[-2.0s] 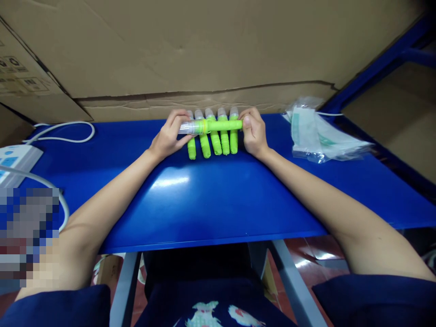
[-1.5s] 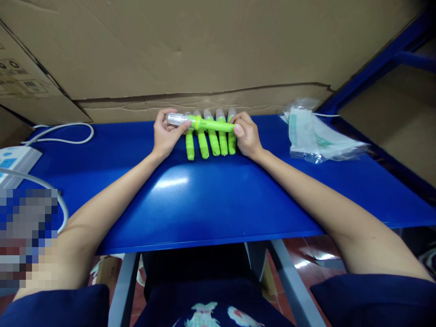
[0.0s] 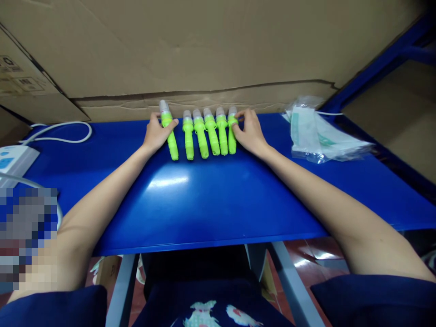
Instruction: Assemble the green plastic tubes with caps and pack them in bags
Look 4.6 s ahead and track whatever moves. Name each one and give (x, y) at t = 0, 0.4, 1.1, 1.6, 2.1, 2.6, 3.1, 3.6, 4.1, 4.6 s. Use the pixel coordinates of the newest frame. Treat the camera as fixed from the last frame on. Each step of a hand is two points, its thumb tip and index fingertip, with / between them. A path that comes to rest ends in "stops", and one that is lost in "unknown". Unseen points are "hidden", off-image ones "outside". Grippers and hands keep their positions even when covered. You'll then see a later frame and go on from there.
green tube with clear cap: (170, 132) (173, 138) (178, 128) (178, 128) (178, 128) (178, 128) (171, 136) stops
clear bag with white and green insert: (309, 131) (309, 131) (309, 131) (309, 131) (309, 131) (309, 131) (309, 131) (309, 131) (308, 125) (282, 123)
left hand: (177, 120)/(163, 117) (178, 118)/(169, 123) (160, 124)/(155, 115) (96, 195)/(75, 165) (126, 178)/(115, 149) (198, 135)/(188, 114) (174, 110)/(179, 105) (165, 109)/(175, 107) (158, 106)/(173, 111) (155, 110)/(169, 112)
right hand: (229, 121)/(232, 117) (227, 124)/(230, 118) (231, 121)/(224, 120) (229, 121)/(223, 120) (229, 121)/(224, 119) (226, 122)/(224, 119) (232, 119)/(230, 116) (281, 125)/(301, 114) (292, 128)/(303, 119) unknown

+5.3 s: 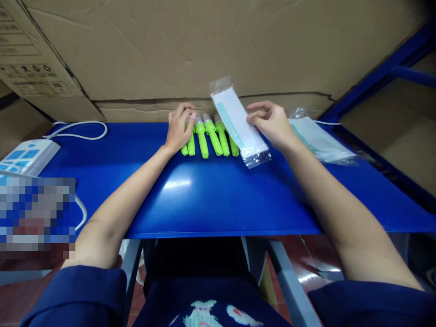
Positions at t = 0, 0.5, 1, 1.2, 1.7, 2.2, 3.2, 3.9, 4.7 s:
green tube with clear cap: (234, 144) (234, 144) (234, 144) (232, 135) (233, 139) (235, 138) (226, 129) (231, 128) (220, 135)
clear bag with white and green insert: (239, 124) (207, 136) (189, 135) (183, 139) (169, 149) (164, 141) (170, 137) stops
left hand: (200, 113)/(200, 117) (203, 107)/(202, 121) (186, 116)/(187, 110) unknown
right hand: (248, 120)/(245, 110) (224, 128)/(223, 131) (236, 135)/(226, 124) (236, 137)/(226, 125) (241, 137)/(233, 128) (239, 141)/(232, 134) (227, 135)/(227, 123) (233, 135)/(234, 123) (220, 139)/(222, 124)

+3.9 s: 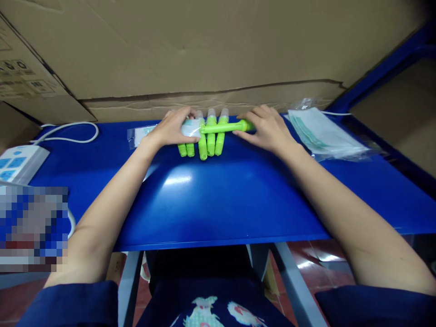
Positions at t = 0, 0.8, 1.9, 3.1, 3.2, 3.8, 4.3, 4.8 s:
green tube with clear cap: (232, 127) (221, 140) (213, 149) (197, 142) (195, 145) (193, 147) (191, 148) hidden
clear bag with white and green insert: (166, 134) (167, 137) (172, 136) (170, 131) (170, 131) (170, 138) stops
left hand: (197, 140)/(198, 118) (201, 124)/(211, 116) (209, 143)/(212, 126) (202, 132)/(204, 111) (203, 133)/(206, 113) (208, 143)/(208, 125) (203, 142)/(211, 121) (206, 144)/(212, 125)
right hand: (234, 132)/(235, 119) (219, 137)/(222, 121) (218, 135)/(224, 116) (235, 116)/(227, 121) (233, 116)/(226, 123) (233, 119)/(223, 117) (232, 119)/(223, 116) (223, 124)/(231, 125)

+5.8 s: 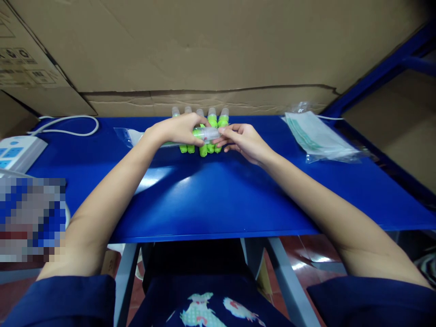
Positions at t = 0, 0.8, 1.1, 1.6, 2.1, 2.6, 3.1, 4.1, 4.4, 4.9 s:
green tube with clear cap: (193, 135) (183, 149) (204, 155) (207, 161) (208, 164) (209, 164) (214, 162) stops
clear bag with white and green insert: (170, 137) (182, 149) (203, 154) (207, 161) (208, 166) (208, 166) (213, 164) stops
left hand: (200, 145)/(210, 131) (211, 129)/(215, 119) (222, 121)/(217, 116) (219, 116)/(215, 125) (212, 123)/(213, 118) (219, 123)/(216, 121) (219, 118)/(221, 123) (217, 129)/(214, 116) (216, 127)/(212, 114) (220, 126)/(216, 123)
right hand: (212, 129)/(218, 134) (219, 112)/(214, 132) (221, 114)/(227, 122) (217, 125)/(225, 126) (227, 107)/(219, 124) (213, 131)/(218, 120) (221, 131)/(225, 128) (223, 113)/(221, 129) (219, 133)/(221, 129) (222, 129)/(228, 130)

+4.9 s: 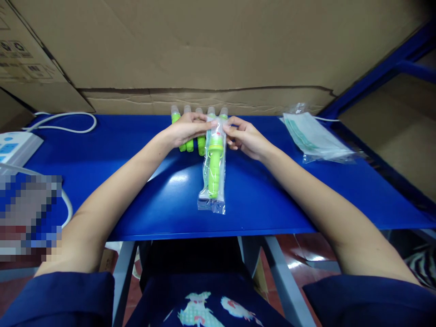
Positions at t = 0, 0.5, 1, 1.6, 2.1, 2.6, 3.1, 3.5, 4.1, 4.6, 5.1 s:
green tube with clear cap: (189, 141) (189, 141) (189, 141) (189, 141) (189, 141) (189, 141) (189, 141) (189, 141) (189, 141) (189, 141) (185, 124)
green tube with clear cap: (201, 140) (201, 140) (201, 140) (201, 140) (201, 140) (201, 140) (201, 140) (201, 140) (201, 140) (201, 140) (197, 125)
green tube with clear cap: (211, 113) (211, 113) (211, 113) (211, 113) (211, 113) (211, 113) (211, 113) (211, 113) (211, 113) (211, 113) (208, 127)
green tube with clear cap: (223, 116) (223, 116) (223, 116) (223, 116) (223, 116) (223, 116) (223, 116) (223, 116) (223, 116) (223, 116) (217, 129)
green tube with clear cap: (215, 161) (215, 161) (219, 163) (221, 163) (220, 162) (220, 163) (221, 160) (222, 157) (233, 143) (237, 138) (242, 136)
clear bag with white and green insert: (215, 163) (215, 164) (219, 166) (221, 166) (219, 165) (218, 165) (219, 163) (221, 160) (232, 145) (235, 141) (242, 137)
left hand: (219, 125)/(215, 122) (219, 117)/(212, 128) (222, 125)/(212, 134) (224, 123)/(215, 131) (226, 118)/(213, 135) (229, 117)/(215, 135) (227, 116)/(211, 131) (231, 112)/(211, 127) (211, 134)/(214, 134) (216, 143)/(223, 139) (214, 143)/(218, 142)
right hand: (221, 128)/(227, 130) (220, 130)/(226, 130) (230, 104)/(223, 126) (218, 127)/(226, 129) (223, 121)/(224, 129) (225, 124)/(229, 131) (229, 118)/(232, 130) (236, 113)/(236, 126) (252, 103)/(253, 117) (247, 111)/(253, 108) (233, 132)/(235, 118)

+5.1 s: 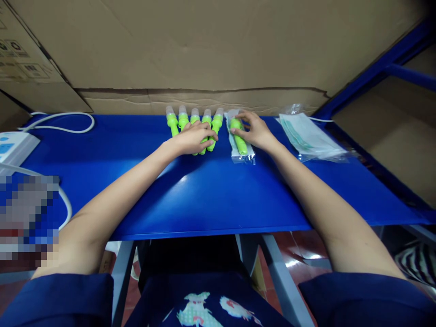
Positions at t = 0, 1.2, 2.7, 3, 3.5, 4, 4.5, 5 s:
green tube with clear cap: (174, 128) (137, 133) (120, 139) stops
green tube with clear cap: (184, 124) (174, 127) (146, 138) stops
green tube with clear cap: (195, 125) (184, 124) (157, 131) stops
green tube with clear cap: (206, 127) (195, 125) (166, 123) (167, 128) stops
green tube with clear cap: (215, 129) (214, 129) (214, 129) (215, 129) (201, 130) (198, 126) (205, 119) (228, 121)
clear bag with white and green insert: (305, 134) (305, 134) (303, 133) (311, 116) (264, 106) (288, 86) (219, 145) (219, 145)
left hand: (212, 143)/(216, 142) (196, 139)/(198, 133) (195, 127)/(197, 121) (211, 141)/(214, 139) (202, 142)/(203, 138) (201, 138)/(204, 135) (207, 133)/(210, 127) (221, 148)/(227, 140)
right hand: (230, 132)/(232, 118) (243, 123)/(241, 119) (305, 127)/(318, 113) (315, 110)/(308, 99) (273, 93)/(267, 89) (296, 84)/(297, 82) (229, 117)/(235, 115) (229, 109)/(237, 98)

